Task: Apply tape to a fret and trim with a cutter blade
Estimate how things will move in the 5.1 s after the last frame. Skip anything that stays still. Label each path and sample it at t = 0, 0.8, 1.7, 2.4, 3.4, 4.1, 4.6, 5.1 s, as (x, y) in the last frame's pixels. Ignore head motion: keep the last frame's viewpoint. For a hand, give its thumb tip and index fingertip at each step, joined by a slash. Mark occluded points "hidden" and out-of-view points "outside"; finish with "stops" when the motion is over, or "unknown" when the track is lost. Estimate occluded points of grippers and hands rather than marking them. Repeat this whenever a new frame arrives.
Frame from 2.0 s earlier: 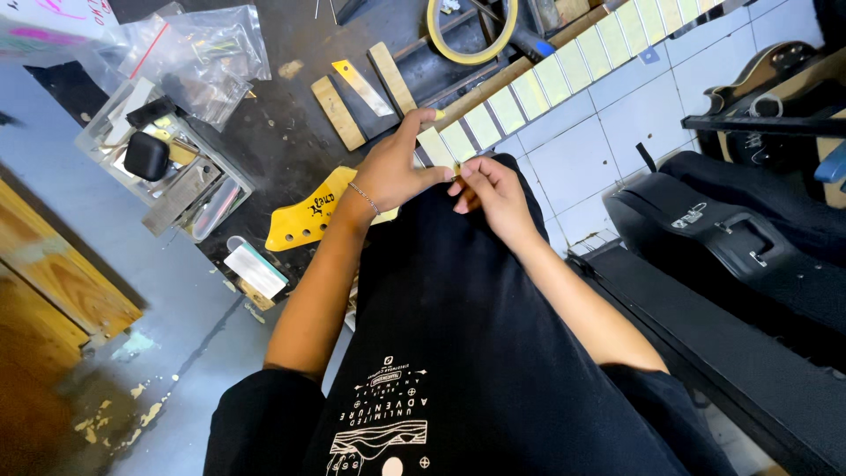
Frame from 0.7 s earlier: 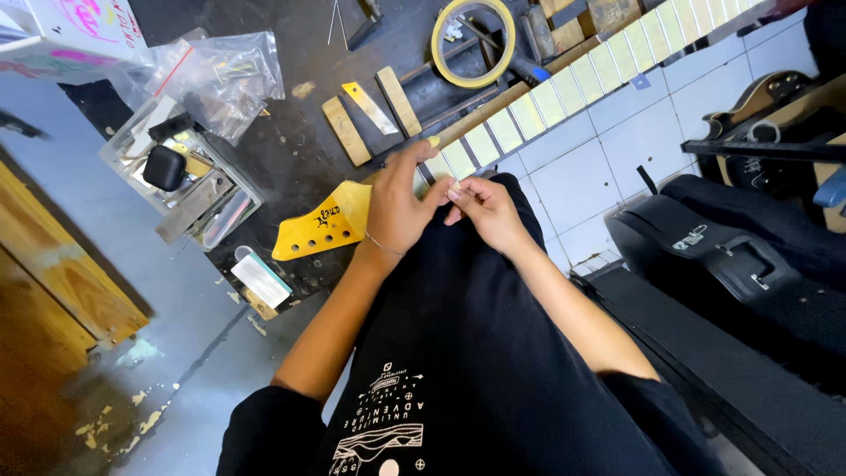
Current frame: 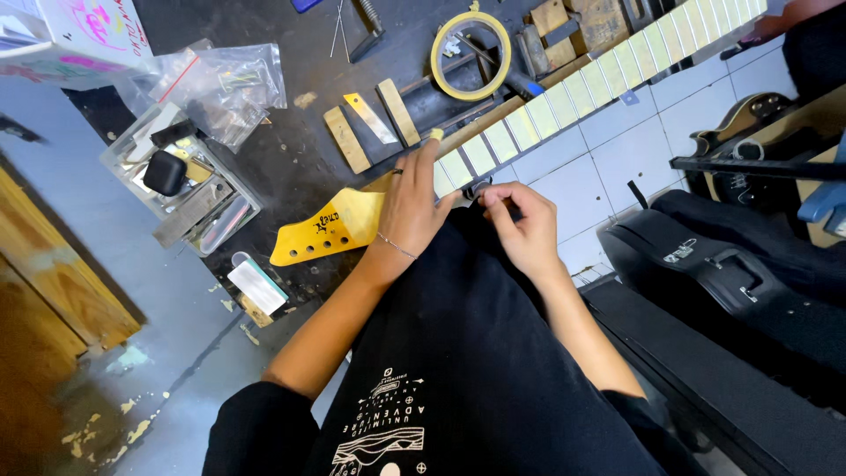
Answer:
yellow masking tape roll: (471, 56) (471, 56) (471, 56) (469, 52) (459, 184) (492, 184) (519, 163) (519, 153)
left hand: (456, 193)/(437, 141) (415, 211)/(403, 154) (405, 211)/(408, 155) (403, 208)/(416, 153) (440, 156)/(436, 133) (487, 237)/(458, 218) (475, 219)/(459, 226) (471, 201)/(443, 201)
right hand: (486, 194)/(480, 200) (444, 212)/(434, 184) (444, 212)/(435, 181) (452, 119)/(453, 97) (482, 231)/(477, 210) (499, 245)/(498, 226) (492, 226)/(501, 213) (483, 212)/(494, 199)

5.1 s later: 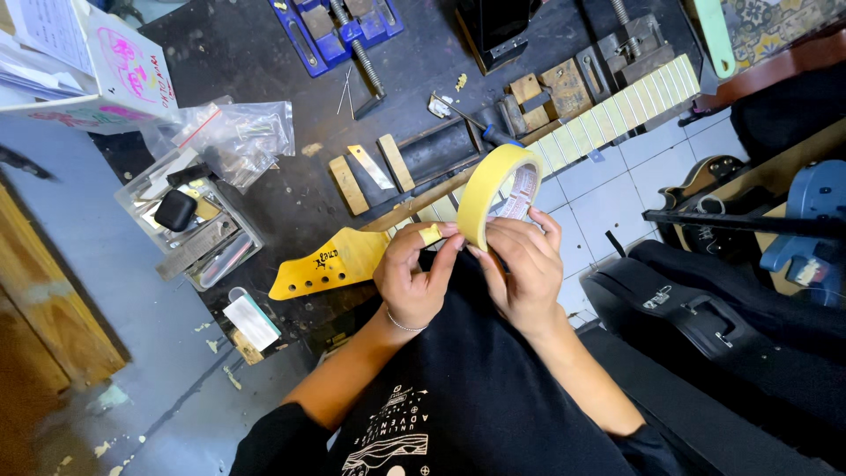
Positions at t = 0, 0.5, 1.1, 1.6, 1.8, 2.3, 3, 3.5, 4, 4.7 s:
yellow masking tape roll: (500, 196) (505, 195) (508, 194) (507, 210) (498, 238) (487, 261) (518, 250) (528, 241) (517, 246) (515, 244)
left hand: (460, 235)/(437, 235) (458, 233)/(449, 234) (458, 216)/(438, 209) (461, 230)/(441, 217) (463, 247)/(455, 234) (480, 258)/(458, 227) (487, 179)/(476, 155) (485, 167)/(473, 144) (472, 172)/(459, 154) (474, 176)/(461, 146)
right hand: (470, 247)/(480, 236) (473, 244)/(482, 234) (477, 235)/(482, 229) (477, 245)/(485, 229) (471, 270)/(474, 255) (483, 273)/(486, 271) (503, 249)/(507, 269) (515, 236)/(515, 263) (502, 243)/(506, 264) (502, 242)/(502, 263)

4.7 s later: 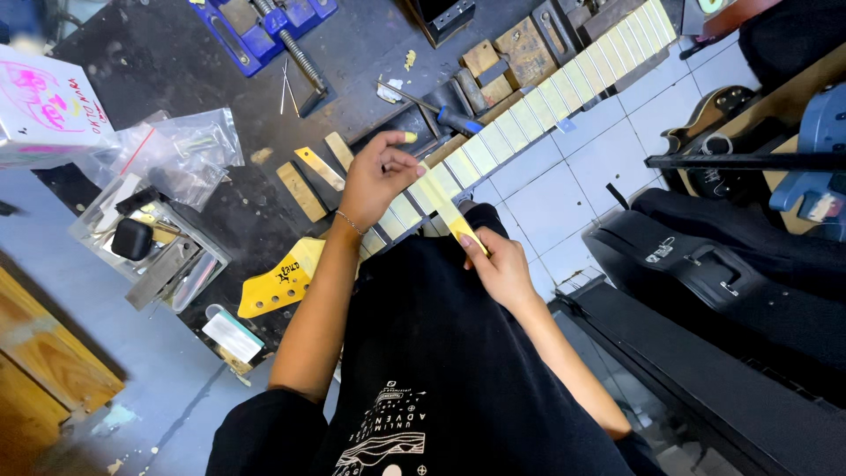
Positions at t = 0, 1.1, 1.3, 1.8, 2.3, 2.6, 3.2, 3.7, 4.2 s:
left hand: (425, 171)/(409, 139) (425, 170)/(406, 139) (425, 170)/(405, 141) (424, 169)/(405, 141) (433, 190)/(426, 150) (439, 199)/(434, 153) (439, 187)/(437, 158) (429, 174)/(422, 151) (426, 172)/(423, 152)

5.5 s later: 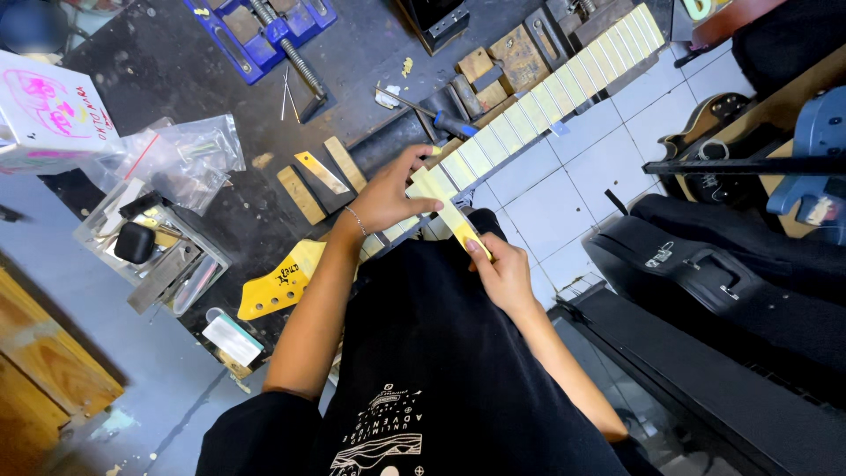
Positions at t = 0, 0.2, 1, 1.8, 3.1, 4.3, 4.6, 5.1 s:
yellow masking tape roll: (475, 245) (474, 245) (475, 247) (481, 256) (478, 267) (397, 305) (307, 329) (277, 325)
dark cutter blade: hidden hidden hidden hidden (472, 211) (470, 220) (475, 211) (495, 206)
left hand: (444, 207)/(430, 154) (431, 189)/(426, 156) (409, 163)/(396, 144) (472, 247)/(475, 234) (466, 256)/(471, 248) (371, 307)/(364, 299) (290, 346)/(273, 339) (307, 265)/(299, 258)
right hand: (470, 242)/(470, 260) (470, 242)/(470, 261) (469, 243)/(468, 263) (494, 231)/(487, 245) (482, 205)/(473, 213) (496, 217)/(490, 213) (489, 237)/(485, 228) (487, 233)/(491, 228)

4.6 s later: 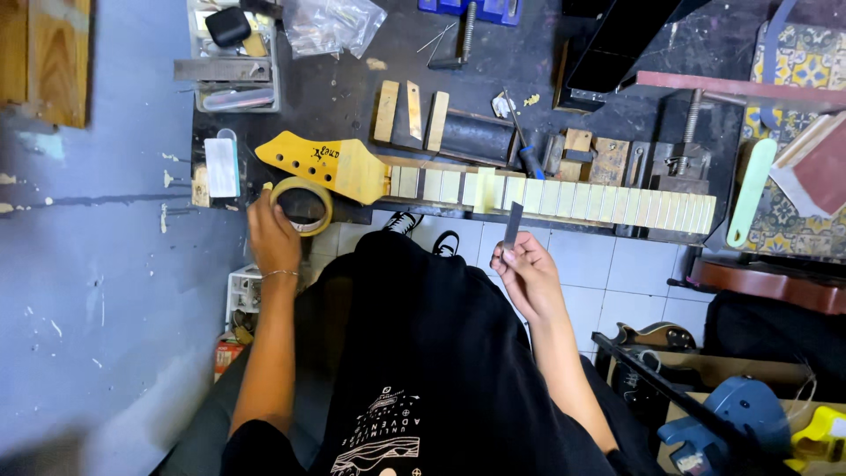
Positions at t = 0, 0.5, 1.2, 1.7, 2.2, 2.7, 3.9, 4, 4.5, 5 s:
yellow masking tape roll: (300, 208) (297, 177) stops
dark cutter blade: (512, 227) (531, 234) (488, 241) (489, 197) (490, 188) stops
left hand: (277, 207)/(268, 190) (364, 153)/(363, 143) (484, 186)/(492, 148) (485, 173)/(496, 152) (480, 181)/(493, 156) (481, 177)/(492, 156) stops
right hand: (506, 253)/(507, 245) (509, 248)/(514, 247) (472, 261)/(480, 265) (481, 227)/(490, 208) (479, 218)/(491, 191) (479, 217)/(490, 189) stops

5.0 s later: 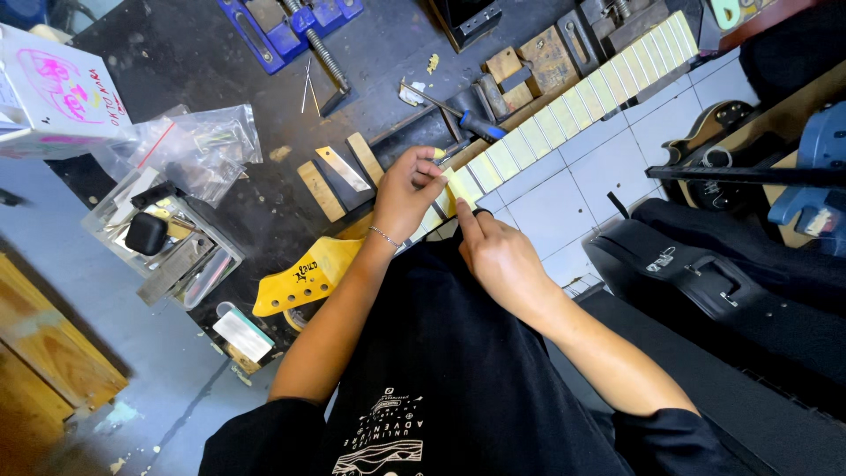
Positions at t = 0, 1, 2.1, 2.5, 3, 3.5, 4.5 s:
dark cutter blade: (457, 200) (471, 219) (515, 235) (521, 236) (523, 237) (524, 239) (462, 203)
left hand: (443, 180)/(435, 156) (442, 180)/(436, 156) (479, 213)/(487, 190) (475, 206)/(483, 187) (463, 191)/(469, 170) (461, 187)/(460, 168) (442, 179)/(436, 154)
right hand: (470, 232)/(461, 201) (487, 256)/(479, 224) (527, 258)/(520, 229) (532, 259)/(526, 233) (535, 261)/(529, 234) (536, 263)/(530, 237) (470, 233)/(460, 206)

